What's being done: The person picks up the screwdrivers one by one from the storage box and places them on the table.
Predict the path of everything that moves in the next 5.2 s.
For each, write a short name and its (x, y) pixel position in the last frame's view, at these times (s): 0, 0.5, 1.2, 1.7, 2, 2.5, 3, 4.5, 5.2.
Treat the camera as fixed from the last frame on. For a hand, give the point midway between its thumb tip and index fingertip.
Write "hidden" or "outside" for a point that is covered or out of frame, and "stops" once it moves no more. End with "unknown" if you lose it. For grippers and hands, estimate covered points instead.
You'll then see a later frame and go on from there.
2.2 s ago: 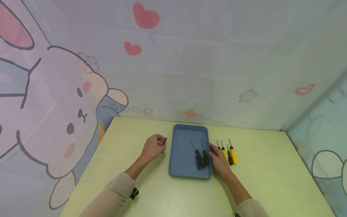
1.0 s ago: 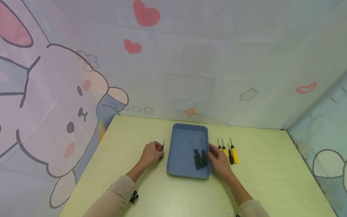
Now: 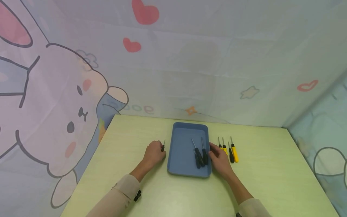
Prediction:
left hand: (163, 148) (163, 148) (162, 146) (167, 138) (172, 138) (179, 142) (184, 147) (194, 154) (193, 154)

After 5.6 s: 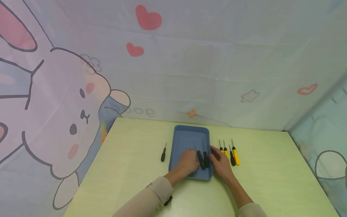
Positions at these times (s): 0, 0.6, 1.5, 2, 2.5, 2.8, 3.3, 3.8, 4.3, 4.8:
small black screwdriver: (197, 160) (196, 159) (194, 158) (188, 154) (188, 153) (187, 153) (185, 152) (181, 151) (177, 149) (171, 146)
left hand: (194, 157) (194, 157) (192, 159) (189, 151) (187, 151) (186, 152) (183, 151) (180, 150) (176, 147) (171, 144)

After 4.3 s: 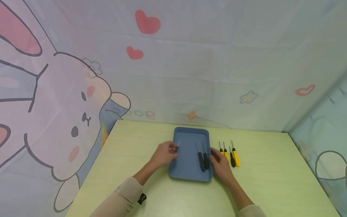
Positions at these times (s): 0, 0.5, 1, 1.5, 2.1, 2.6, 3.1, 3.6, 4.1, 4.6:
small black screwdriver: (176, 150) (171, 148) (167, 146) (164, 148) (161, 150) (160, 153) (159, 153) (159, 154) (159, 154) hidden
left hand: (175, 148) (171, 146) (166, 145) (164, 146) (161, 149) (159, 151) (159, 153) (160, 151) (160, 150) (163, 145)

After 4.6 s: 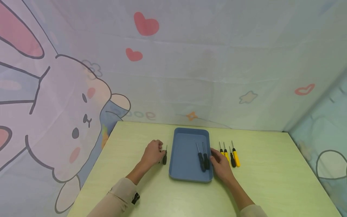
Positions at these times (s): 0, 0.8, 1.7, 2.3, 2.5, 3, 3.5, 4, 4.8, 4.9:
left hand: (163, 146) (169, 144) (177, 145) (181, 146) (183, 147) (187, 151) (191, 153) (195, 153) (199, 157) (199, 157)

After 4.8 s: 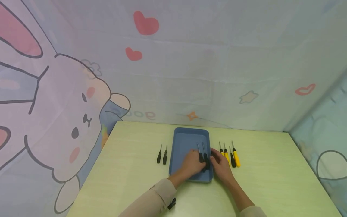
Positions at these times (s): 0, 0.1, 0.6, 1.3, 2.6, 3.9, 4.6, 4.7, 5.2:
large black screwdriver: (201, 158) (201, 158) (201, 158) (201, 157) (193, 149) (187, 146) (183, 146) (182, 145) (178, 145)
left hand: (198, 157) (198, 157) (198, 158) (198, 155) (191, 147) (186, 143) (182, 141) (181, 141) (178, 140)

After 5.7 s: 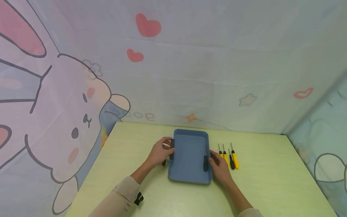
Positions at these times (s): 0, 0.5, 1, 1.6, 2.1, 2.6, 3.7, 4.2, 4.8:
large black screwdriver: (172, 145) (168, 145) (164, 145) (160, 146) (156, 147) (155, 149) (154, 152) stops
left hand: (173, 141) (168, 142) (165, 142) (161, 142) (158, 143) (156, 146) (155, 148) (154, 148) (157, 144)

